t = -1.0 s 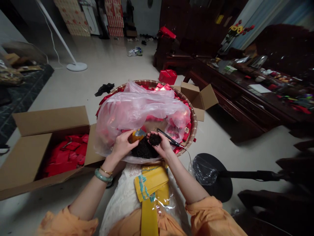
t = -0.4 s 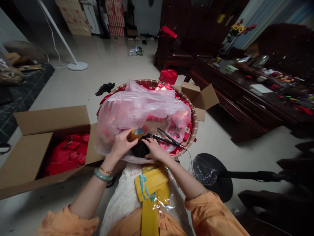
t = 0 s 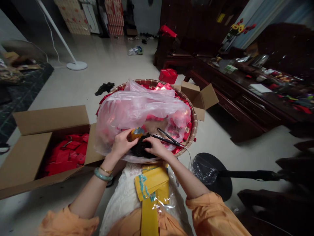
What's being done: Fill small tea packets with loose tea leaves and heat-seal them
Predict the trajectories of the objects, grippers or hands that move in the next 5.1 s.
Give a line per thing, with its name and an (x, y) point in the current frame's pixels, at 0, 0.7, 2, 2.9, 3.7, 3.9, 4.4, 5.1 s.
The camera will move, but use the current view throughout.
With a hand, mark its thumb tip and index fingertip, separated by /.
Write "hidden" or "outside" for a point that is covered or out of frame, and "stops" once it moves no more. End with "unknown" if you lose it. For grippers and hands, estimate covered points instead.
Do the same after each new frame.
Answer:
yellow tea packet: (136, 134) (136, 134) (142, 136) (139, 135) (139, 136) (141, 136) (140, 136) (139, 135)
dark loose tea leaves: (142, 147) (149, 142) (153, 132) (145, 149) (158, 138) (159, 133) (149, 150) (149, 150)
left hand: (137, 138)/(135, 129) (137, 138)/(136, 129) (143, 141)/(143, 131) (140, 140)/(138, 129) (140, 141)/(140, 130) (142, 141)/(142, 130) (142, 140)/(140, 129) (142, 140)/(140, 127)
right hand: (147, 149)/(143, 141) (148, 145)/(147, 139) (151, 121)/(149, 129) (154, 157)/(150, 146) (157, 144)/(154, 139) (157, 137)/(154, 132) (156, 135)/(153, 132) (147, 135)/(144, 131)

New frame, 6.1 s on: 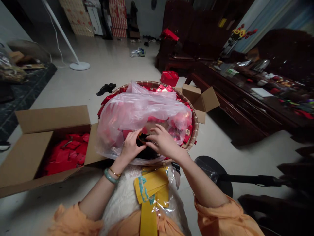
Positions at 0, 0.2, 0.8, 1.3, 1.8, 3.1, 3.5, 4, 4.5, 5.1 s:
yellow tea packet: (141, 138) (142, 139) (145, 137) (147, 139) (146, 138) (145, 144) (145, 145) (145, 146) stops
black handheld heat sealer: (176, 145) (176, 145) (176, 145) (176, 145) (176, 145) (161, 135) (161, 135) (161, 135) (158, 135) (157, 135)
left hand: (145, 143)/(143, 130) (146, 144)/(145, 130) (147, 140)/(149, 134) (151, 148)/(151, 136) (152, 145)/(149, 139) (153, 146)/(151, 141) (153, 144)/(151, 141) (147, 136)/(151, 140) stops
right hand: (146, 143)/(145, 139) (144, 147)/(146, 143) (154, 131)/(152, 132) (149, 137)/(150, 139) (158, 128)/(155, 125) (155, 135)/(153, 132) (155, 135)/(153, 133) (155, 135)/(153, 133) (152, 135)/(151, 133) (152, 135)/(151, 132)

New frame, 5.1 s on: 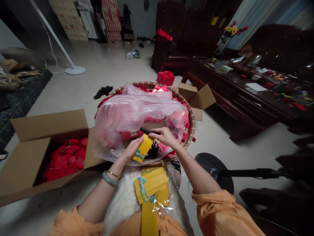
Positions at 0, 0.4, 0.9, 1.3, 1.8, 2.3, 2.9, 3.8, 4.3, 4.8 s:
yellow tea packet: (143, 148) (143, 148) (142, 144) (147, 145) (158, 143) (193, 98) hidden hidden hidden hidden
yellow tea packet: hidden hidden hidden hidden (153, 181) (153, 181) (149, 184) (146, 142) (147, 138) (147, 136)
black handheld heat sealer: (154, 134) (154, 135) (166, 138) (166, 139) (167, 140) stops
left hand: (145, 137)/(149, 141) (146, 137)/(149, 140) (143, 135)/(148, 139) (149, 137)/(149, 136) (145, 130)/(148, 130) (140, 145)/(140, 137) (140, 151)/(142, 144) (145, 145)/(148, 144) (146, 141)/(146, 139) (144, 141)/(144, 137)
right hand: (149, 135)/(148, 132) (150, 135)/(149, 132) (160, 137)/(162, 134) (151, 134)/(150, 135) (169, 133)/(170, 135) (169, 124)/(168, 125) (157, 181)/(152, 175) (154, 137)/(155, 127) (154, 131)/(153, 132) (150, 137)/(150, 134)

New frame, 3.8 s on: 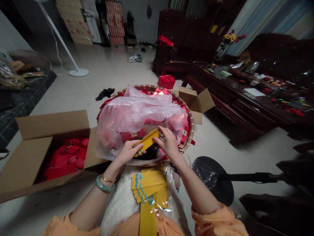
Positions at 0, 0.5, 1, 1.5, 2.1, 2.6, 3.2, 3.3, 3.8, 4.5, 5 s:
yellow tea packet: (146, 142) (147, 138) (147, 136) (147, 142) (143, 144) (144, 141) (136, 140) (136, 139) (135, 139) (136, 139) (139, 139)
dark loose tea leaves: (150, 152) (150, 152) (150, 152) (150, 152) (150, 152) (150, 152) (150, 152) (140, 148) (137, 149) (146, 143) (149, 133)
left hand: (145, 145)/(147, 144) (146, 141)/(146, 139) (145, 141)/(144, 137) (143, 138)/(144, 143) (141, 138)/(143, 141) (141, 146)/(145, 136) (135, 144)/(136, 135) (135, 144)/(136, 135) (135, 143)/(134, 134) (135, 143)/(136, 134) (137, 144)/(139, 135)
right hand: (154, 138)/(155, 128) (154, 132)/(153, 133) (150, 137)/(150, 134) (146, 145)/(141, 144) (149, 139)/(144, 144) (149, 131)/(140, 140) (145, 159)/(145, 138) (144, 161)/(141, 138) (143, 156)/(139, 146) (149, 144)/(148, 139) (153, 129)/(149, 130)

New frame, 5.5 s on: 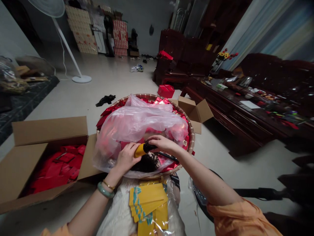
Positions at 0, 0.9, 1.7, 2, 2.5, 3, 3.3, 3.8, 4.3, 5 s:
yellow tea packet: (141, 150) (137, 149) (139, 149) (139, 149) (138, 148) (140, 151) (139, 149) (142, 149) (146, 150) (145, 158)
dark loose tea leaves: (150, 146) hidden (152, 145) (149, 145) (154, 163) stops
left hand: (139, 155)/(141, 145) (136, 154)/(137, 143) (138, 154)/(140, 143) (139, 154)/(140, 143) (137, 153)/(138, 141) (139, 155)/(143, 141) (140, 153)/(137, 136) (143, 157)/(142, 144) (148, 158)/(145, 150) (152, 162)/(149, 157)

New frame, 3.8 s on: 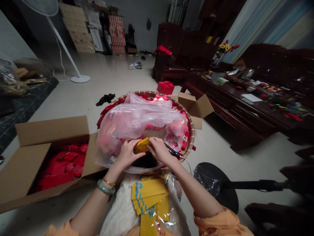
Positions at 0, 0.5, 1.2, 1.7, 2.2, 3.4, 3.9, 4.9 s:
yellow tea packet: (142, 146) (146, 146) (146, 154) (144, 153) (140, 151) (142, 156) (142, 156) (143, 154)
black handheld heat sealer: (172, 151) (172, 151) (172, 151) (172, 151) (164, 144) (156, 141) (156, 141) (163, 148)
left hand: (144, 153)/(142, 141) (148, 154)/(145, 146) (152, 158)/(150, 153) (152, 149)/(151, 148) (146, 146)/(146, 145) (145, 141)/(150, 146) stops
right hand: (148, 146)/(147, 145) (149, 145)/(152, 147) (145, 137)/(154, 143) (151, 133)/(153, 141) (159, 146)/(160, 140) (149, 142)/(149, 139) (150, 142)/(149, 139) (157, 141)/(156, 141)

